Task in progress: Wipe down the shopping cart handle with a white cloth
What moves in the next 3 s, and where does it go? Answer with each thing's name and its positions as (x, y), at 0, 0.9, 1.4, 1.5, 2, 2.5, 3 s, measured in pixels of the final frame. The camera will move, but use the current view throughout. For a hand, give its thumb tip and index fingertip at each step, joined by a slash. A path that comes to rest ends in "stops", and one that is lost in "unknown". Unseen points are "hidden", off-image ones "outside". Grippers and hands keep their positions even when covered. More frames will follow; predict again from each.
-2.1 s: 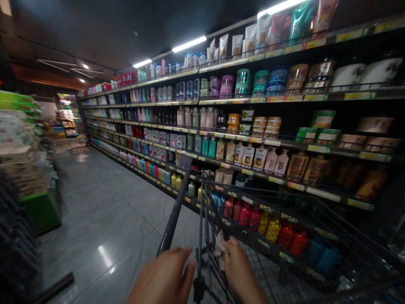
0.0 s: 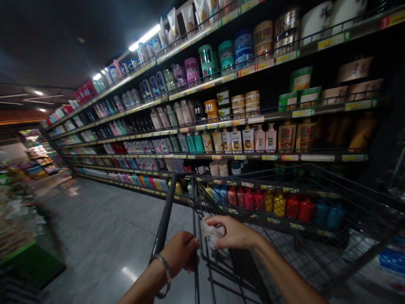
white cloth: (212, 230) (221, 225) (223, 233) (225, 234) (216, 227) (212, 220) (212, 224)
left hand: (202, 240)/(197, 251) (205, 239)/(196, 251) (207, 238)/(197, 250) (208, 240)/(196, 251) (213, 236)/(200, 242) stops
right hand: (216, 250)/(204, 226) (220, 228)/(220, 218) (222, 238)/(220, 235) (225, 234)/(223, 231) (214, 229)/(211, 226) (209, 221)/(206, 217) (212, 226)/(206, 224)

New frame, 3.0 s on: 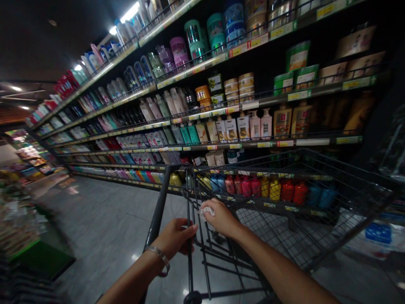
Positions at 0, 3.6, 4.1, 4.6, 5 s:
white cloth: (206, 213) (211, 214) (222, 215) (208, 223) (211, 225)
right hand: (207, 214)/(201, 213) (211, 218)/(205, 217) (221, 213)/(217, 212) (209, 214)/(207, 218) (211, 232)/(199, 226)

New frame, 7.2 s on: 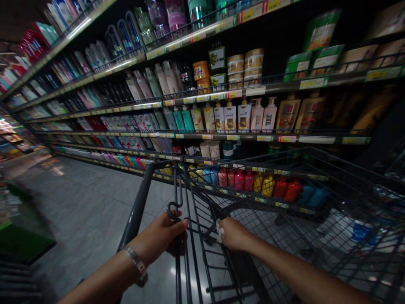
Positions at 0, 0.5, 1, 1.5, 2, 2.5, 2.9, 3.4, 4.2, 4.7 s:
white cloth: (220, 231) (201, 220) (214, 227) (182, 205) (193, 213) (181, 190) (176, 186) (182, 199) (180, 181) (192, 189)
left hand: (195, 219)/(184, 216) (194, 219)/(185, 220) (178, 201)/(177, 208) (179, 199)/(177, 210) stops
right hand: (223, 238)/(219, 238) (203, 222)/(194, 214) (219, 224)/(208, 224) (190, 210)/(175, 204) (198, 211)/(189, 212) (183, 191)/(178, 186) (179, 184)/(172, 181) (177, 202)/(178, 204) (182, 179)/(180, 178) (197, 193)/(187, 192)

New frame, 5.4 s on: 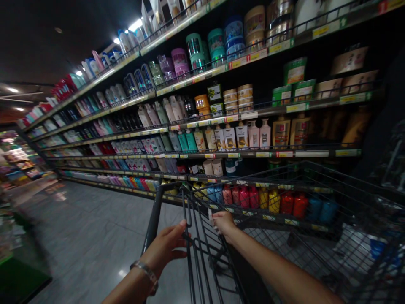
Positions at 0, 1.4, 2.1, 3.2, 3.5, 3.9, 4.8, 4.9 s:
white cloth: (212, 219) (216, 229) (185, 207) (191, 225) (185, 206) (183, 195) (193, 191) (193, 192)
right hand: (207, 220)/(207, 221) (216, 231)/(212, 230) (193, 210)/(180, 213) (200, 226)/(185, 232) (195, 212)/(181, 214) (190, 199)/(180, 199) (198, 198)/(186, 198) (199, 198)/(188, 198)

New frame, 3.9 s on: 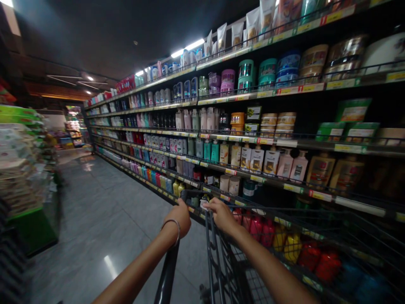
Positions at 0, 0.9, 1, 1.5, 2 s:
white cloth: (205, 205) (214, 204) (214, 205) (222, 218) (221, 213)
left hand: (182, 217)/(179, 201) (187, 214)/(184, 202) (187, 213)/(185, 203) (188, 212)/(186, 203) (190, 211)/(188, 205)
right hand: (211, 212)/(200, 209) (218, 214)/(207, 209) (219, 214)/(208, 210) (226, 226)/(216, 226) (224, 220)/(215, 220)

